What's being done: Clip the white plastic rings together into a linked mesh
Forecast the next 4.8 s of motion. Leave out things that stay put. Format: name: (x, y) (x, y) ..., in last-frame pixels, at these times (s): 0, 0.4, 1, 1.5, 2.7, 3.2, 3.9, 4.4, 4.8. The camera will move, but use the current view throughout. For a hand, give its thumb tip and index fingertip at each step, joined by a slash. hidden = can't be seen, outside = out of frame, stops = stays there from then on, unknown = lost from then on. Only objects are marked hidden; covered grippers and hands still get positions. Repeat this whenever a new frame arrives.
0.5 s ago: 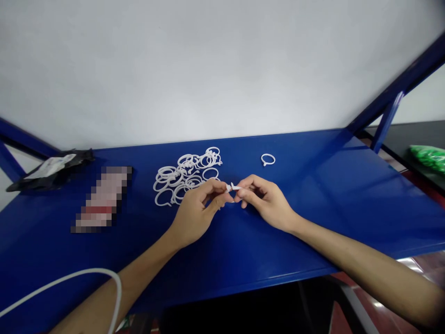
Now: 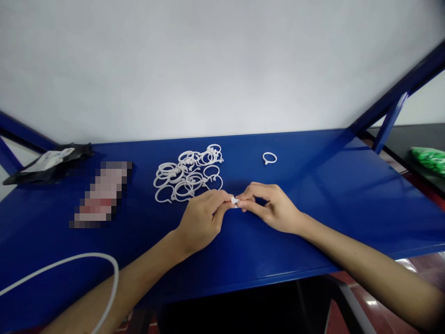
white plastic ring: (234, 200) (241, 186) (270, 162) (264, 163) stops
white plastic ring: (215, 183) (215, 183) (215, 183) (215, 183) (217, 181) (232, 191) (236, 191) stops
left hand: (229, 198)/(233, 204) (224, 187)/(230, 180) (220, 190)/(222, 184) (221, 191)/(223, 185) (216, 186)/(217, 189) (226, 186)/(226, 190) (229, 193)/(230, 195) (231, 198)/(232, 200) (237, 196)/(234, 198)
right hand: (238, 204)/(239, 207) (248, 188)/(244, 188) (275, 165)/(269, 166) (270, 167)/(267, 166) (269, 163)/(266, 162) (238, 194)/(233, 192) (241, 194)/(238, 195) (242, 199)/(242, 202) (244, 194)/(241, 197)

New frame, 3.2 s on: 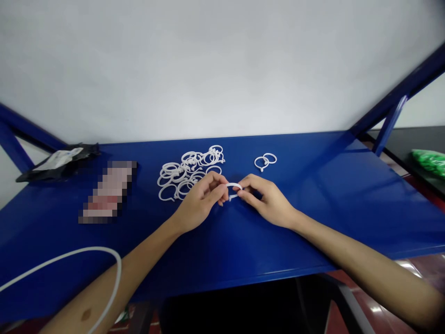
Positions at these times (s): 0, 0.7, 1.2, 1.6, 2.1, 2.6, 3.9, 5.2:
white plastic ring: (233, 190) (236, 190) (237, 194) (238, 193) (235, 189) (237, 198) (260, 173) (260, 173)
white plastic ring: (214, 172) (214, 172) (214, 172) (214, 172) (214, 172) (214, 172) (214, 173) (231, 187)
left hand: (227, 185)/(227, 189) (230, 192)/(231, 194) (232, 196)/(233, 199) (238, 195)/(234, 197) (234, 187)/(233, 191) (232, 196)/(236, 202) (214, 183)/(216, 177) (230, 192)/(232, 194)
right hand: (238, 193)/(234, 191) (242, 193)/(238, 193) (242, 197)/(242, 201) (244, 193)/(241, 195) (244, 202)/(237, 199) (245, 202)/(240, 204) (270, 173)/(262, 175) (274, 164)/(268, 155)

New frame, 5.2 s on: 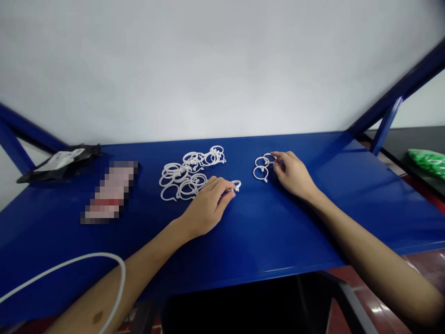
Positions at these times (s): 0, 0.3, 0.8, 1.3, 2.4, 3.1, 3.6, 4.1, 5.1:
white plastic ring: (234, 186) (234, 186) (234, 185) (234, 187) (234, 187) (240, 197) (244, 195) (274, 187) (267, 186)
white plastic ring: (198, 180) (198, 180) (198, 180) (198, 180) (198, 180) (198, 180) (198, 180) (202, 179) (210, 171)
left hand: (232, 191)/(235, 193) (233, 191)/(235, 194) (232, 191)/(235, 193) (233, 192)/(235, 192) (232, 192)/(235, 191) (236, 196)/(245, 190) (237, 195)/(246, 182) (211, 183)/(209, 178) (213, 173)/(217, 168)
right hand: (275, 164)/(269, 155) (274, 166)/(268, 159) (276, 165)/(271, 159) (262, 181)/(272, 183) (266, 177)/(274, 181) (248, 197)/(247, 202) (252, 197)/(250, 199) (286, 188)/(281, 193) (282, 187)/(271, 185)

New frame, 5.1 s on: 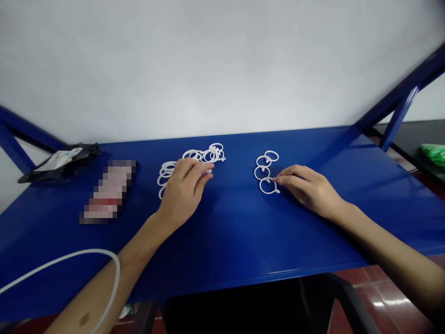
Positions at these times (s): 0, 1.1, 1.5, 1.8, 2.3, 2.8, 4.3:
white plastic ring: (207, 171) (241, 198) (238, 192) (248, 197) (283, 199) (280, 197) (281, 197)
white plastic ring: hidden hidden hidden hidden hidden (196, 179) (207, 180)
left hand: (210, 173)/(215, 167) (239, 199)/(246, 199) (240, 201)/(247, 191) (239, 206)/(252, 200) (207, 177)/(207, 174) (201, 173)/(200, 170) (205, 168)/(208, 170)
right hand: (283, 186)/(272, 184) (246, 200)/(243, 205) (247, 204)/(246, 204) (261, 205)/(259, 205) (298, 206)/(294, 204) (295, 202)/(290, 200) (223, 187)/(216, 192)

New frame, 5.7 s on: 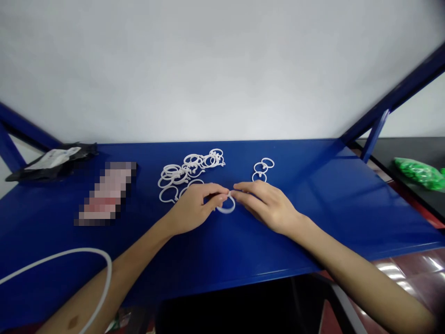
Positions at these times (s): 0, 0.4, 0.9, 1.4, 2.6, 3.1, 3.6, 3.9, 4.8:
white plastic ring: (225, 203) (226, 218) (226, 216) (296, 195) (292, 204) stops
white plastic ring: (196, 186) (196, 186) (196, 186) (196, 186) (198, 189) (200, 191) (205, 190) (205, 188) (218, 184)
left hand: (226, 194)/(228, 203) (233, 208)/(234, 217) (226, 198)/(226, 194) (200, 193)/(205, 188) (204, 196)/(209, 193) (204, 198)/(213, 189) (205, 198)/(215, 182) (208, 191)/(218, 184) (212, 178)/(213, 178)
right hand: (243, 201)/(231, 194) (243, 217)/(238, 215) (243, 218)/(234, 212) (306, 196)/(304, 195) (301, 197)/(293, 193) (213, 201)/(205, 193) (212, 192)/(211, 190) (213, 191)/(214, 190) (219, 181)/(220, 184)

